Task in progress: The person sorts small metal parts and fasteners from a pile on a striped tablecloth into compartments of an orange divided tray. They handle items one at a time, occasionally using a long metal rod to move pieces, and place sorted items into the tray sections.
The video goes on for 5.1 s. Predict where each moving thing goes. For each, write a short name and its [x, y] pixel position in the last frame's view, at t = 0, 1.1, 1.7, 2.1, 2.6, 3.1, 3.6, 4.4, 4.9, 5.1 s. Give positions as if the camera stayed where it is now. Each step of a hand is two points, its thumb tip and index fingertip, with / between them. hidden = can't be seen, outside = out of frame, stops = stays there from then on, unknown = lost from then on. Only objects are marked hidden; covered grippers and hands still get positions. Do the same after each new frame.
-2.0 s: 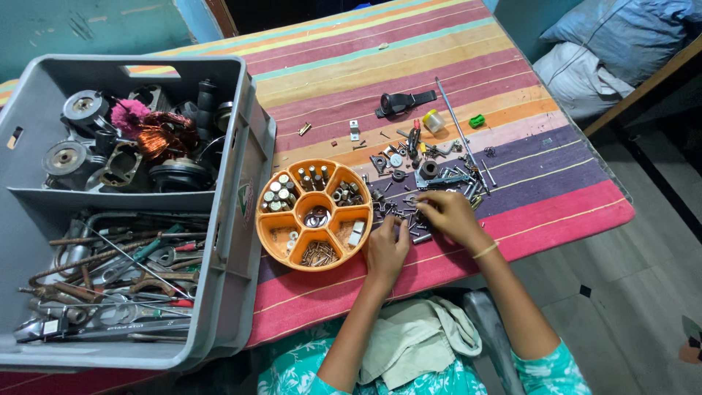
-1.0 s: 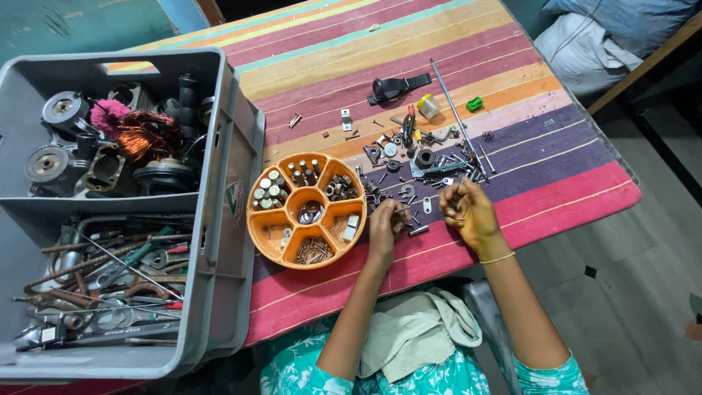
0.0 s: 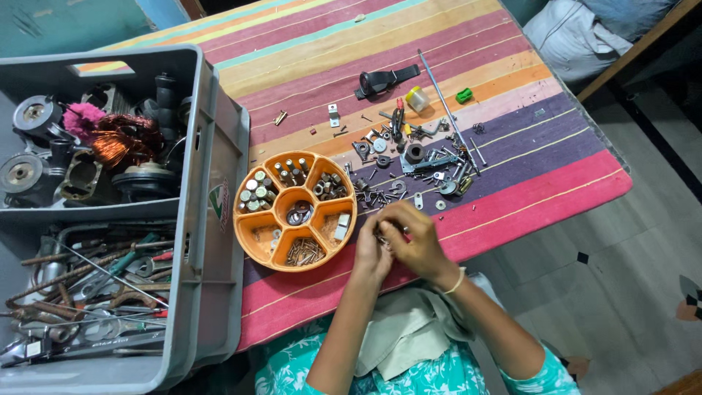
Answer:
orange divided round tray: [295, 211] [295, 211] [290, 183] [292, 187] [292, 187] [292, 187] [286, 181] [294, 182] stops
handful of small screws: [381, 235] hidden hidden [355, 238] [356, 240] hidden hidden hidden hidden hidden
left hand: [375, 213]/[387, 214] [385, 233]/[387, 224] [388, 193]/[388, 190] [370, 230]/[372, 228] [369, 232]/[371, 229] [360, 226]/[364, 221] [321, 210]/[344, 208] [335, 220]/[353, 217] [396, 231]/[389, 217] [395, 232]/[389, 220]
right hand: [385, 225]/[385, 218] [393, 236]/[394, 226] [370, 271]/[371, 255] [406, 216]/[406, 209] [353, 181]/[346, 154] [351, 180]/[345, 159] [358, 174]/[351, 160] [396, 225]/[390, 209] [430, 224]/[432, 213] [415, 217]/[416, 203]

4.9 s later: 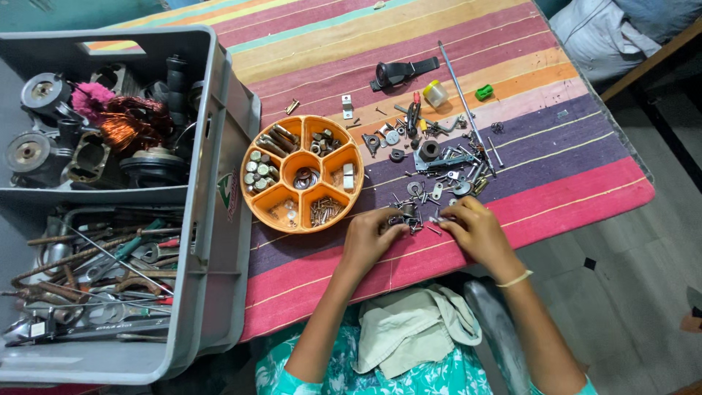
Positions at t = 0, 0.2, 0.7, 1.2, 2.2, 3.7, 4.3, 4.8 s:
left hand: [406, 229]/[399, 214] [405, 231]/[400, 217] [402, 237]/[397, 226] [377, 219]/[375, 212] [380, 224]/[379, 223] [396, 227]/[389, 218] [366, 218]/[373, 203] [385, 227]/[377, 218]
right hand: [441, 223]/[443, 213] [427, 216]/[428, 202] [414, 232]/[415, 216] [404, 211]/[401, 199] [350, 188]/[350, 175] [418, 209]/[417, 197] [420, 231]/[420, 224] [427, 235]/[430, 231]

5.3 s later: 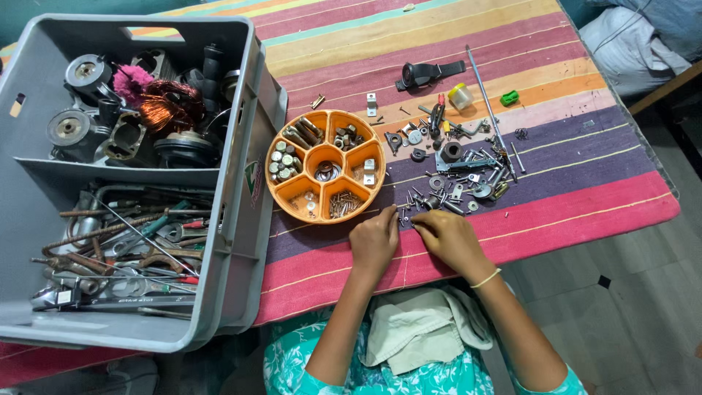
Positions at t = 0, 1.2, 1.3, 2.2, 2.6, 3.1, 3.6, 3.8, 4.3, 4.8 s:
left hand: [398, 214]/[396, 208] [378, 217]/[395, 219] [379, 215]/[384, 226] [381, 207]/[390, 219] [366, 217]/[370, 226] [405, 223]/[402, 224] [397, 218]/[393, 206] [394, 215]/[386, 207] [395, 214]/[395, 200] [379, 211]/[385, 221]
right hand: [417, 226]/[416, 220] [428, 221]/[429, 215] [429, 221]/[430, 214] [443, 215]/[442, 216] [435, 223]/[436, 214] [464, 196]/[458, 208] [406, 220]/[407, 213] [419, 211]/[420, 204] [402, 221]/[404, 216] [422, 210]/[424, 205]

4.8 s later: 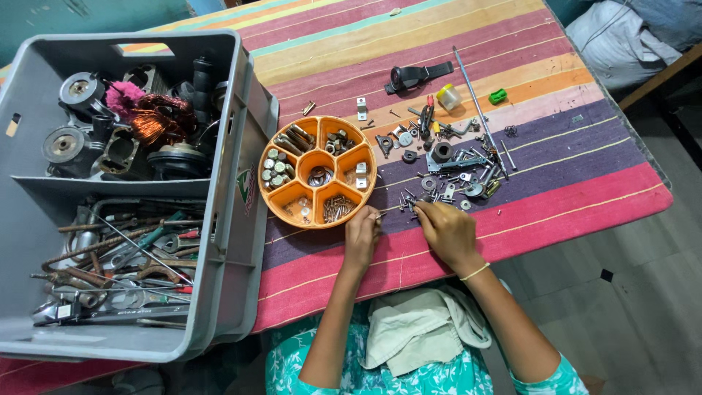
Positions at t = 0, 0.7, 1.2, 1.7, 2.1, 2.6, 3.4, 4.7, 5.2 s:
left hand: [373, 213]/[379, 223] [401, 202]/[400, 195] [402, 217]/[402, 210] [399, 221]/[391, 219] [390, 215]/[387, 216] [392, 217]/[388, 225] [388, 219]/[382, 225] [397, 213]/[403, 223] [396, 205]/[392, 217]
right hand: [415, 211]/[417, 206] [467, 174]/[464, 188] [413, 191]/[416, 189] [411, 188]/[412, 189] [462, 164]/[464, 180] [431, 199]/[431, 190] [476, 165]/[469, 174] [373, 234]/[383, 241] [441, 197]/[444, 194]

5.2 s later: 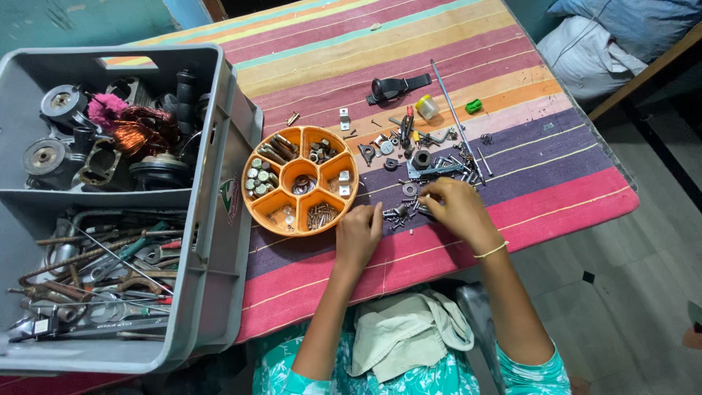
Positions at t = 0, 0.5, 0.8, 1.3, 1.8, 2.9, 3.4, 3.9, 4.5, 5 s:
handful of small screws: hidden hidden hidden hidden hidden hidden [377, 224] [363, 225] stops
left hand: [377, 210]/[373, 222] [389, 217]/[384, 215] [386, 215]/[380, 218] [402, 201]/[394, 205] [408, 190]/[401, 191] [401, 225]/[388, 219] [390, 218]/[386, 217] [363, 209]/[376, 216] [378, 212]/[376, 224] [377, 218]/[375, 214]
right hand: [419, 200]/[423, 198] [412, 211]/[416, 198] [416, 213]/[419, 199] [410, 215]/[414, 205] [413, 208]/[416, 203] [419, 200]/[424, 193] [431, 181]/[426, 179] [426, 189]/[413, 191] [391, 225]/[391, 218] [386, 224]/[387, 219]

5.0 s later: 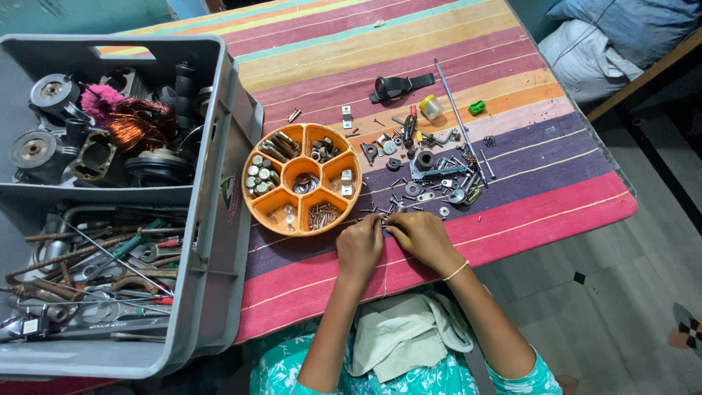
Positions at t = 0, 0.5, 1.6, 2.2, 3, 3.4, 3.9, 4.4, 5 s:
long thin metal rod: [461, 121] [461, 121] [461, 121] [461, 121] [461, 121] [461, 121] [461, 121] [464, 121] [453, 136]
flat blue-grey metal plate: [439, 171] [439, 171] [439, 171] [439, 171] [439, 171] [439, 171] [439, 171] [439, 171] [411, 179]
left hand: [380, 221]/[378, 218] [357, 213]/[358, 228] [355, 207]/[357, 221] [389, 211]/[385, 211] [383, 234]/[385, 217] [393, 234]/[395, 226] [397, 208]/[395, 193] [399, 209]/[392, 214] [389, 207]/[384, 216]
right hand: [389, 228]/[390, 224] [393, 216]/[388, 227] [416, 193]/[409, 189] [405, 221]/[407, 205] [417, 220]/[412, 207] [394, 198]/[384, 186] [407, 197]/[407, 190] [477, 176]/[481, 165] [401, 214]/[402, 196]

